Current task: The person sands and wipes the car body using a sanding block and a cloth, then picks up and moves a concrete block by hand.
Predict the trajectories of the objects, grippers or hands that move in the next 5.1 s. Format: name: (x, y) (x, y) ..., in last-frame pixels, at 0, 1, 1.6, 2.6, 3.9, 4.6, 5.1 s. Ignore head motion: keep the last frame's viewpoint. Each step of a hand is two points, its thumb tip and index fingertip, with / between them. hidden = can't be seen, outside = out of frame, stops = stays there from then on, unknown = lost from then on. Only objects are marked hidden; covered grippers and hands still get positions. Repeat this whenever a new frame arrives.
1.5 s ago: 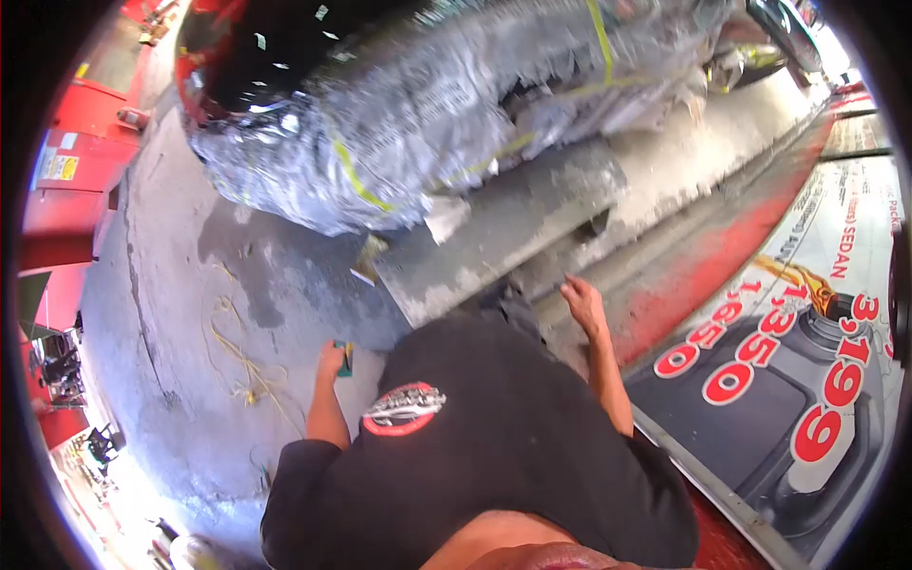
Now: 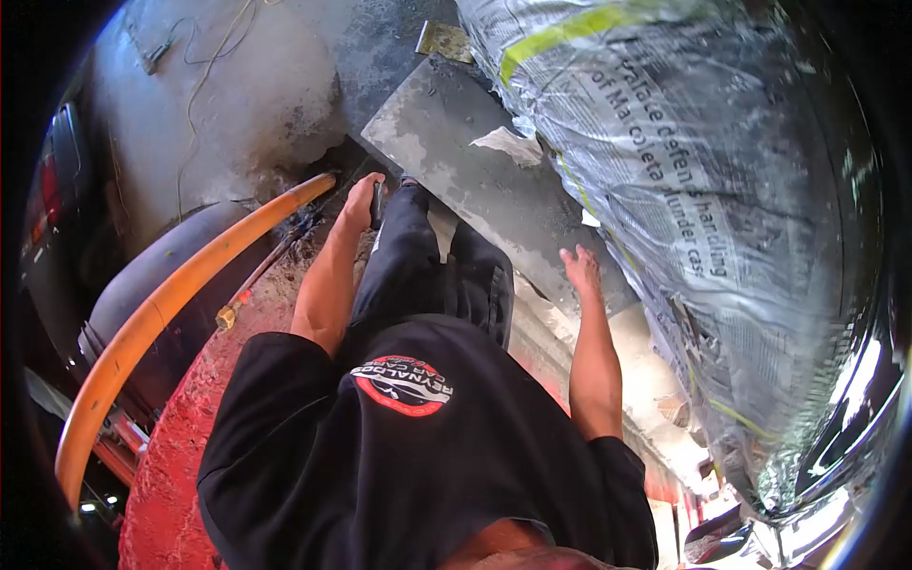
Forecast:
flat gray concrete slab: (492, 188) (487, 179) (451, 180) (364, 118) hidden hidden hidden
small dark sanding block: (378, 204) (425, 201) (395, 223) (268, 137) hidden hidden hidden
left hand: (381, 176)/(383, 186) (419, 169)/(428, 183) (371, 185)/(384, 198) (261, 98)/(275, 117) unknown
right hand: (559, 250)/(577, 245) (563, 183)/(573, 176) (541, 181)/(563, 161) (458, 114)/(492, 114) outside unknown

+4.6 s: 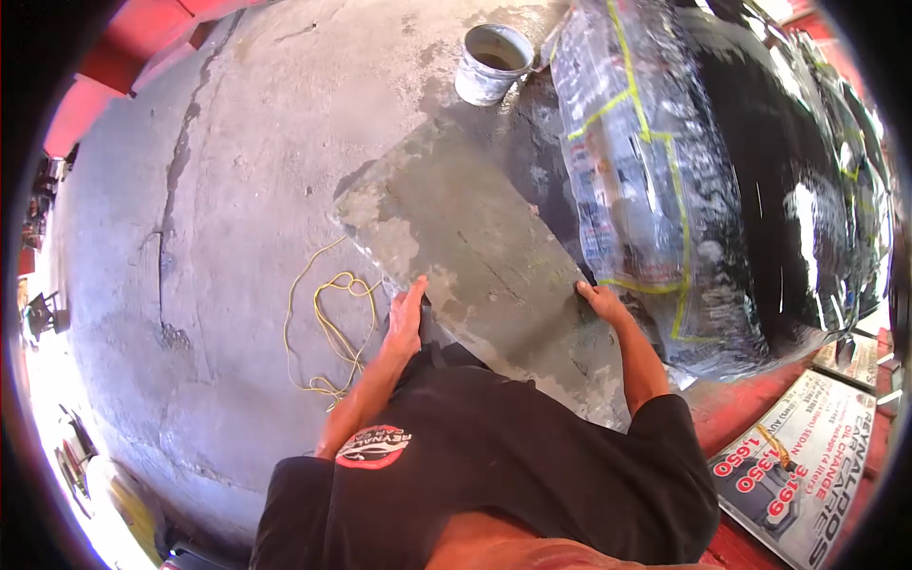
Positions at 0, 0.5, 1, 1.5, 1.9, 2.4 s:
flat gray concrete slab: (482, 274) (431, 136) (408, 27) outside outside outside
small dark sanding block: (425, 319) (341, 159) (334, 30) outside outside outside
left hand: (423, 278)/(423, 298) (357, 117)/(352, 136) (352, 4)/(348, 18) outside outside outside
right hand: (580, 284)/(590, 299) (529, 184)/(537, 213) (489, 67)/(497, 97) outside/(475, 21) outside/(484, 19) outside

